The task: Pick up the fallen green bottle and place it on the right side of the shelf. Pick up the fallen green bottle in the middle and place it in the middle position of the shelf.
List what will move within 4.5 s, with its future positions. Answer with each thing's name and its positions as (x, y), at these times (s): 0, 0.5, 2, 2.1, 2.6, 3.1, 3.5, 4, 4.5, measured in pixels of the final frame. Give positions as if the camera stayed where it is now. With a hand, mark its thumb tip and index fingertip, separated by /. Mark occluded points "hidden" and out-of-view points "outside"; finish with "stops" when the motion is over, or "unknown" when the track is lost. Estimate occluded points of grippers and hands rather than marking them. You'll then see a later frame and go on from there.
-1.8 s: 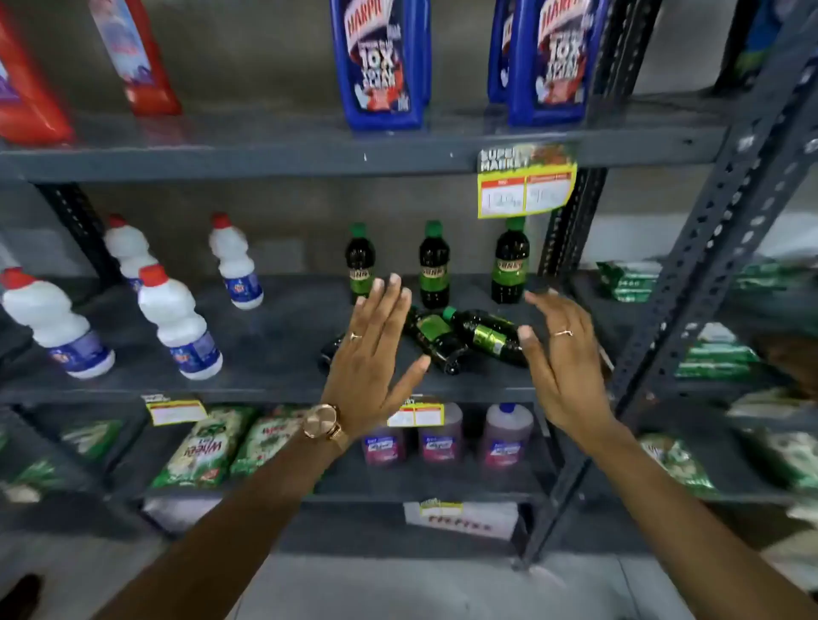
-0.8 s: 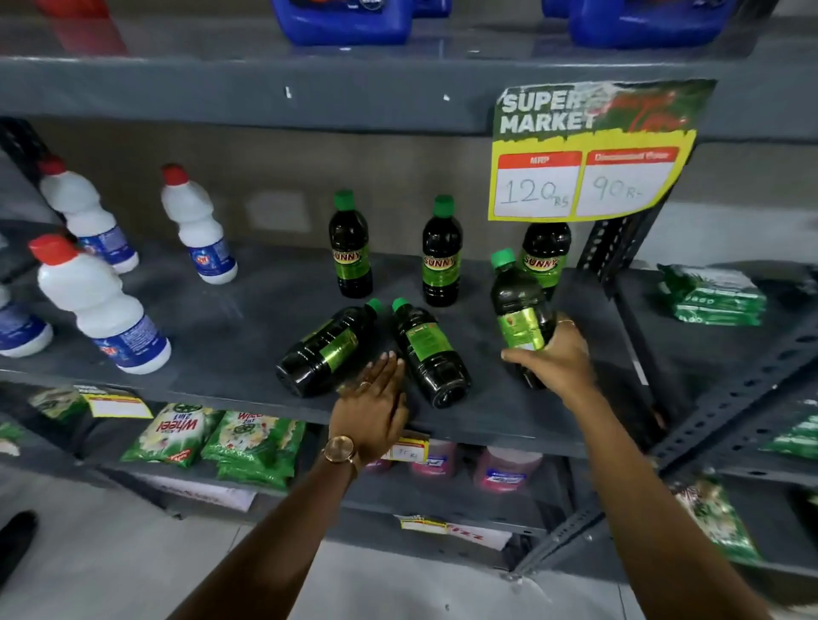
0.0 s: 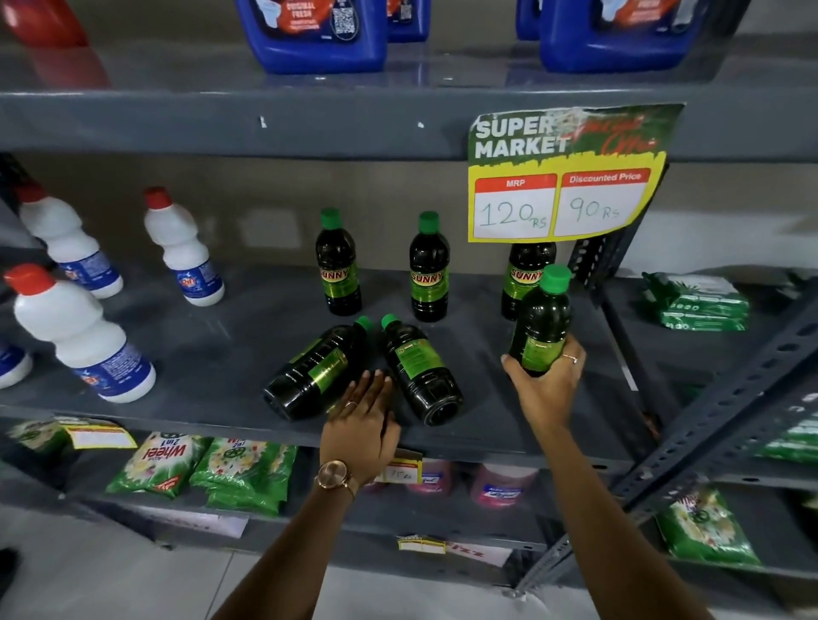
dark bottle with green cap and label: (541, 326) (539, 330) (556, 389) (566, 389) stops
dark bottle with green cap and label: (421, 369) (421, 369) (421, 369) (421, 369) (458, 366) (436, 326) (439, 331) stops
left hand: (389, 415)/(385, 382) (391, 414)/(385, 383) (392, 414)/(384, 385) (395, 415)/(386, 388) (294, 376)/(298, 351) (261, 377)/(267, 343) stops
right hand: (501, 361)/(549, 334) (510, 373)/(554, 336) (523, 451)/(565, 416) (518, 455)/(596, 408) (431, 386)/(495, 375) (386, 335)/(442, 332) (404, 361)/(441, 338) (392, 362)/(443, 342) (401, 388)/(434, 350)

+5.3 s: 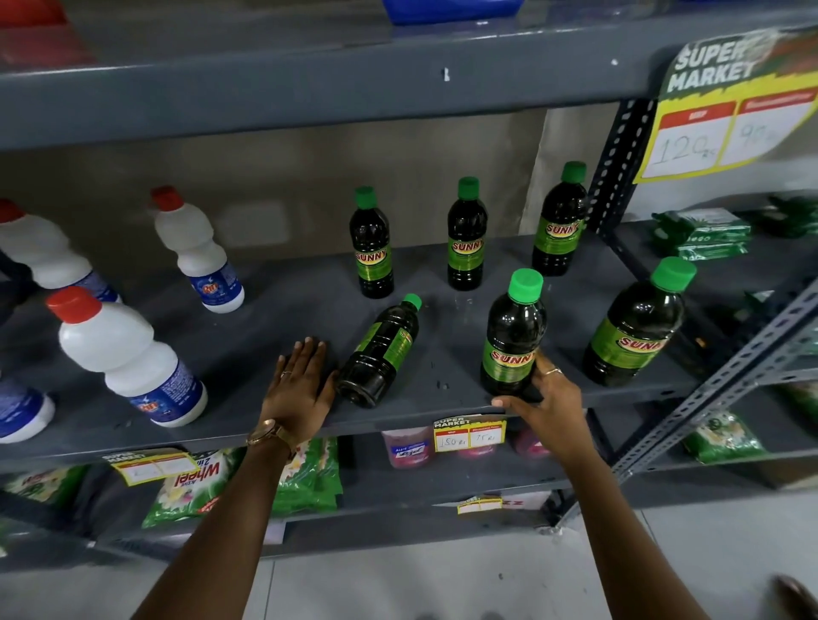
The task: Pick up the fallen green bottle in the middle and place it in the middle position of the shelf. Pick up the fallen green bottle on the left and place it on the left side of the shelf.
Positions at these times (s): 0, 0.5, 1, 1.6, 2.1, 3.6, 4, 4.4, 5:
dark bottle with green cap and label: (380, 352) (380, 352) (376, 347) (389, 309) (380, 303) (381, 356) (371, 358) stops
left hand: (333, 373)/(318, 341) (334, 373)/(320, 341) (330, 373)/(321, 348) (327, 364)/(306, 333) (326, 364)/(303, 332) (328, 364)/(303, 334) (327, 366)/(303, 337) (384, 440)/(338, 395) (526, 406)/(485, 342)
right hand: (493, 405)/(511, 350) (502, 431)/(558, 389) (342, 334)/(382, 371) (351, 341)/(393, 305) (351, 354)/(391, 309) (372, 425)/(393, 374) (363, 424)/(386, 367) (491, 458)/(500, 441) (610, 392)/(622, 350)

